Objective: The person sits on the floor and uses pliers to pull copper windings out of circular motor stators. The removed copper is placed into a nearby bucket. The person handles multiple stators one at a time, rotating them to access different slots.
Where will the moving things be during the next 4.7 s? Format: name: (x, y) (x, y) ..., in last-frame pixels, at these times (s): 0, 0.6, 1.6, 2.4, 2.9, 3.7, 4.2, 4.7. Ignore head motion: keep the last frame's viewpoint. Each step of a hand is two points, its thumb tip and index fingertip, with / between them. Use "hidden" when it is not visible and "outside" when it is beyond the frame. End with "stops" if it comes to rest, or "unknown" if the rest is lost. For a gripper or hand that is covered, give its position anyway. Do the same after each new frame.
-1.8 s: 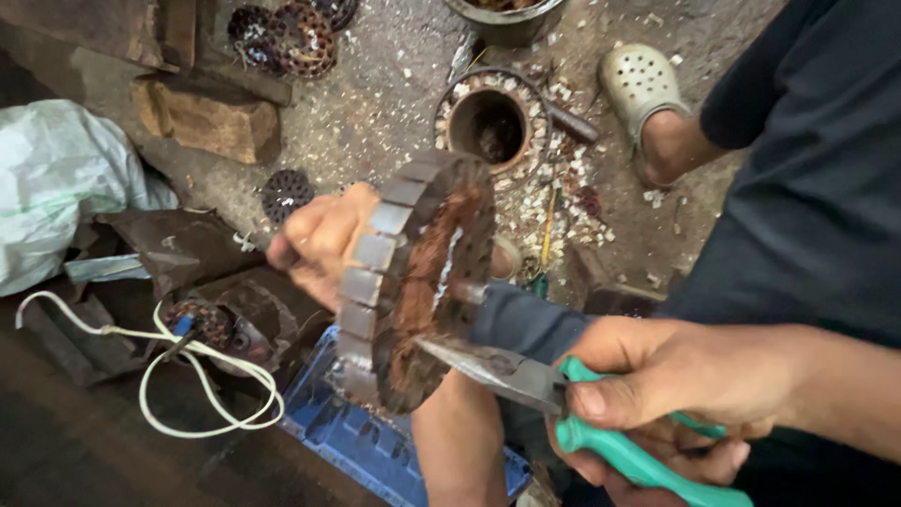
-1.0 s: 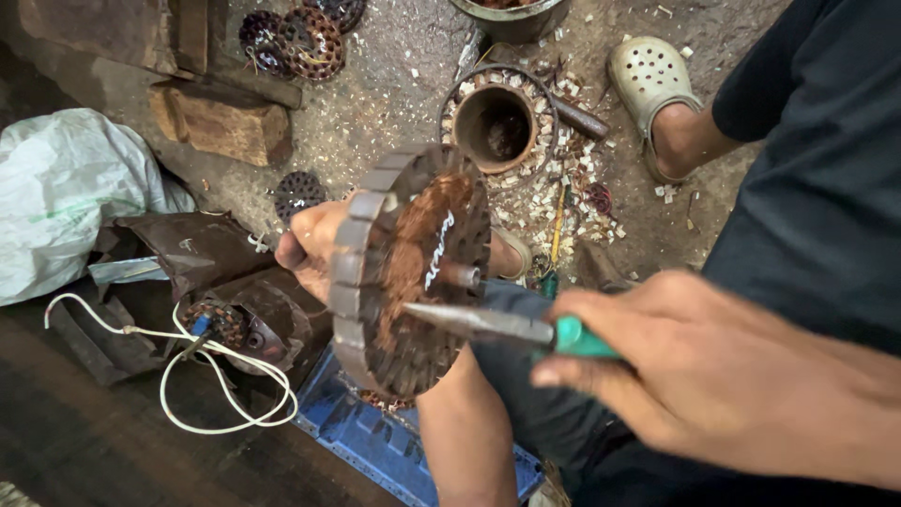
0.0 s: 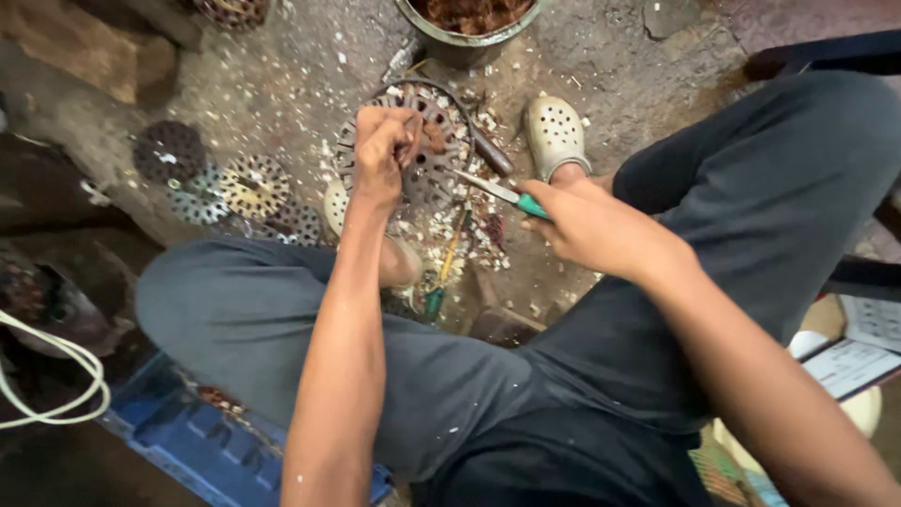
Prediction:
round slotted motor stator with copper windings: (420, 152) (398, 162) (427, 159) hidden hidden (435, 153) stops
green-handled needle-nose pliers: (521, 201) (500, 194) (501, 189) (474, 136) (472, 162) (507, 202) (502, 203) (493, 196)
left hand: (399, 127)/(403, 149) (429, 140)/(433, 158) (393, 106)/(367, 114) unknown
right hand: (535, 225)/(523, 190) (505, 214)/(505, 185) (509, 208)/(507, 180) (505, 133)/(453, 94) (503, 161)/(482, 131) (496, 230)/(506, 209) (487, 231)/(500, 215) (476, 214)/(494, 209)

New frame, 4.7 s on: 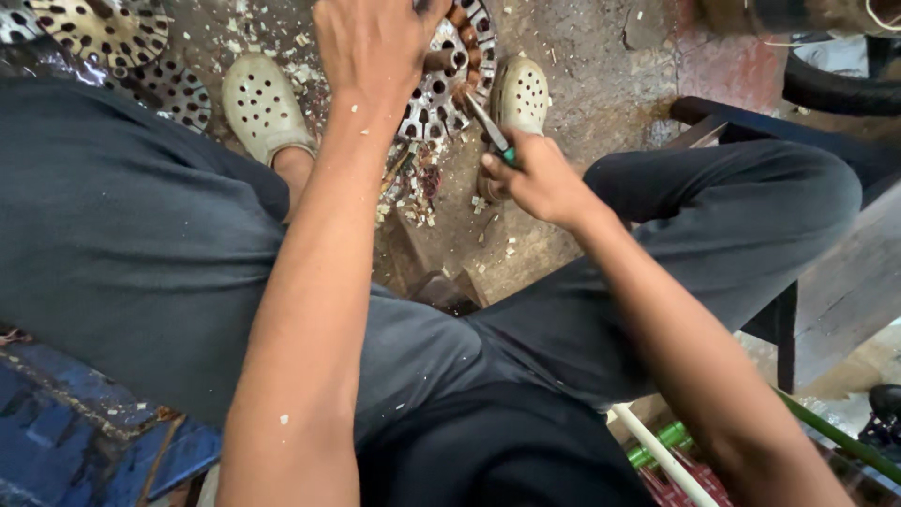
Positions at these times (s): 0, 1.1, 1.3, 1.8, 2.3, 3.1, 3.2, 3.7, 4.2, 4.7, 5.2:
round slotted motor stator with copper windings: (441, 73) (440, 71) (436, 70) (425, 62) (436, 5) (436, 5) (436, 5) (436, 5) (436, 5) (438, 48) (422, 42)
green-handled needle-nose pliers: (503, 146) (520, 129) (517, 112) (502, 65) (520, 33) (522, 32) (519, 40) (532, 52) (535, 69) (541, 55) (538, 89)
left hand: outside outside outside outside (501, 33)/outside (506, 37)/outside (506, 39)/outside (514, 59)/(514, 22) outside outside (511, 125)/(521, 50)
right hand: (481, 158)/(493, 160) (524, 160)/(543, 155) (536, 133)/(541, 114) (518, 33)/outside (519, 13)/outside (537, 75)/outside (539, 79)/outside (522, 77)/(548, 31) (547, 52)/(560, 30) outside/(593, 19) (577, 47)/(589, 67)

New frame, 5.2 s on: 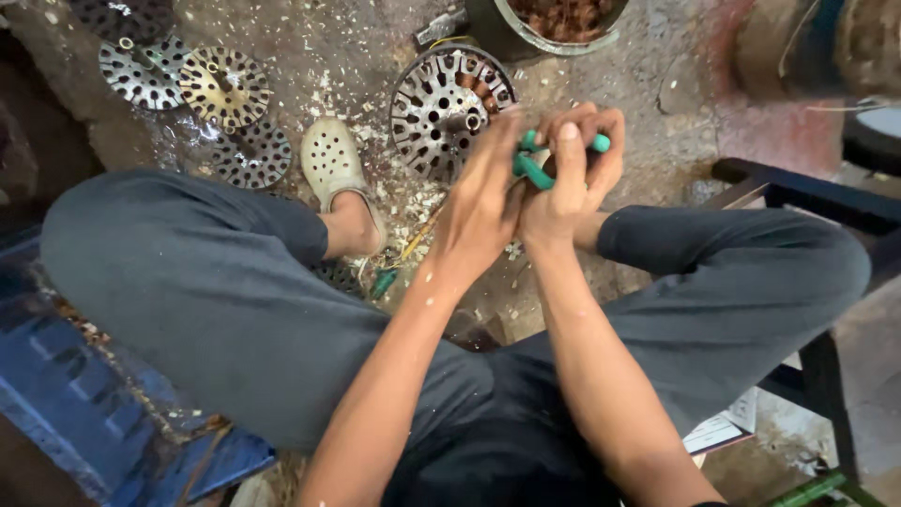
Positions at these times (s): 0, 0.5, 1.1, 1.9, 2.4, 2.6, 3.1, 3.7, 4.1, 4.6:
round slotted motor stator with copper windings: (445, 115) (445, 115) (452, 118) (462, 129) (452, 128) (456, 124) (456, 126) (457, 119) (461, 121) (452, 119)
green-handled needle-nose pliers: (529, 161) (582, 125) (533, 143) (511, 221) (518, 146) (511, 146) (524, 195) (544, 146) (531, 192) (528, 151)
left hand: (513, 187)/(517, 128) (519, 170)/(527, 117) (459, 90)/(401, 74) (458, 106)/(408, 93) (442, 102)/(407, 84) (450, 103)/(404, 88) (451, 99)/(399, 85) (451, 99)/(402, 85) (452, 98)/(403, 86) (443, 93)/(404, 78)
right hand: (561, 128)/(575, 143) (541, 178)/(539, 109) (571, 162)/(586, 162) (513, 216)/(504, 237) (556, 164)/(548, 119) (552, 163)/(555, 138) (537, 191)/(534, 211) (558, 166)/(579, 162) (561, 205)/(541, 229) (564, 180)/(554, 122)

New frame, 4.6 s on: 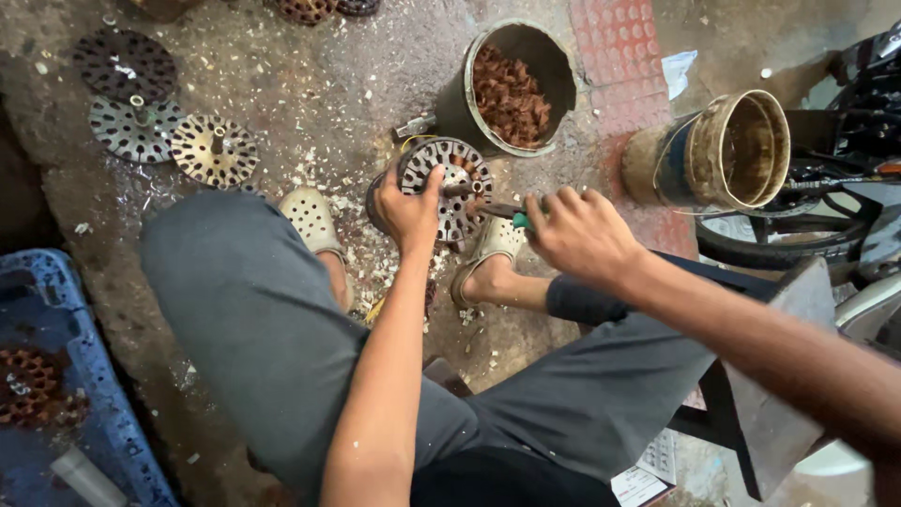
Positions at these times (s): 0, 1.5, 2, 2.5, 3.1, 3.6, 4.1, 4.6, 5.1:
round slotted motor stator with copper windings: (446, 189) (442, 197) (427, 193) (476, 197) (476, 197) (476, 197) (443, 194) stops
green-handled needle-nose pliers: (515, 215) (516, 223) (510, 286) (536, 281) (560, 295) (521, 291) (517, 204) (507, 194) (510, 213)
left hand: (443, 168)/(408, 154) (437, 177)/(395, 161) (421, 174)/(393, 168) (545, 229)/(547, 202) (543, 131)/(539, 125) (464, 97)/(447, 55) (417, 142)/(388, 139) (428, 144)/(402, 149) (443, 157)/(404, 146)
right hand: (544, 239)/(536, 195) (529, 226)/(526, 231) (513, 298)/(500, 294) (538, 307)/(530, 266) (557, 325)/(561, 281) (533, 337)/(528, 281) (537, 215)/(521, 172) (534, 184)/(504, 159) (534, 206)/(538, 194)

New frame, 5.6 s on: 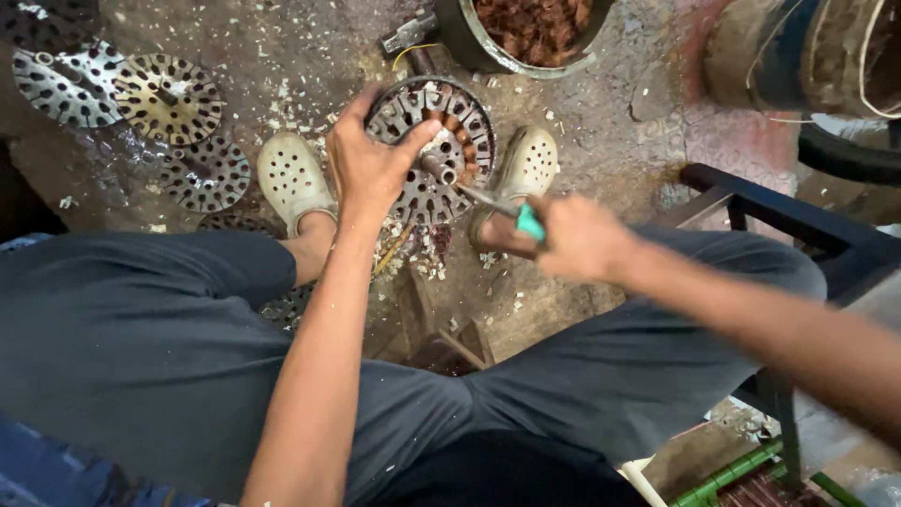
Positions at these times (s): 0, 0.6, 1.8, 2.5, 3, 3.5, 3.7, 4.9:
green-handled needle-nose pliers: (521, 214) (484, 247) (530, 145) (522, 221) (508, 230) (535, 206) (536, 171) (511, 191)
left hand: (439, 125)/(380, 86) (448, 118)/(399, 71) (448, 121)/(405, 86) stops
right hand: (537, 254)/(531, 219) (480, 273)/(478, 269) (556, 138)/(531, 104) (526, 238)/(525, 253) (504, 260)/(495, 261) (555, 243)/(541, 176) (573, 195)/(549, 123) (543, 217)/(534, 174)

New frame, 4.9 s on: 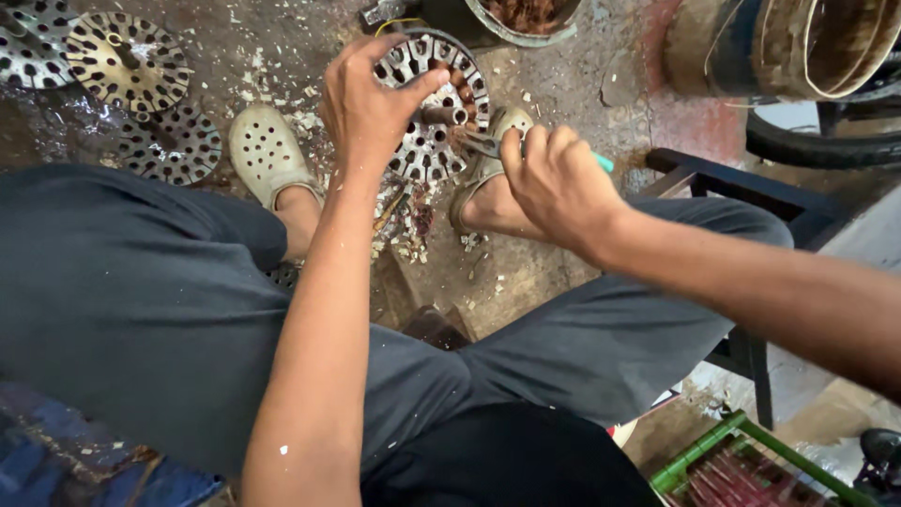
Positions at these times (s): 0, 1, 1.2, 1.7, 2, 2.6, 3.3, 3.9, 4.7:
green-handled needle-nose pliers: (504, 149) (488, 186) (505, 180) (513, 140) (510, 173) (559, 168) (597, 99) (514, 153) (584, 135)
small clump of copper wire: (459, 137) (461, 133) (466, 127) (464, 133) (468, 133) (549, 109) hidden hidden hidden
right hand: (535, 176)/(528, 132) (498, 194)/(459, 197) (507, 203)/(496, 163) (539, 162)/(518, 117) (511, 187)/(489, 201) (547, 183)/(538, 178) (592, 129)/(612, 72) (525, 194)/(516, 120) (565, 155)/(570, 112)

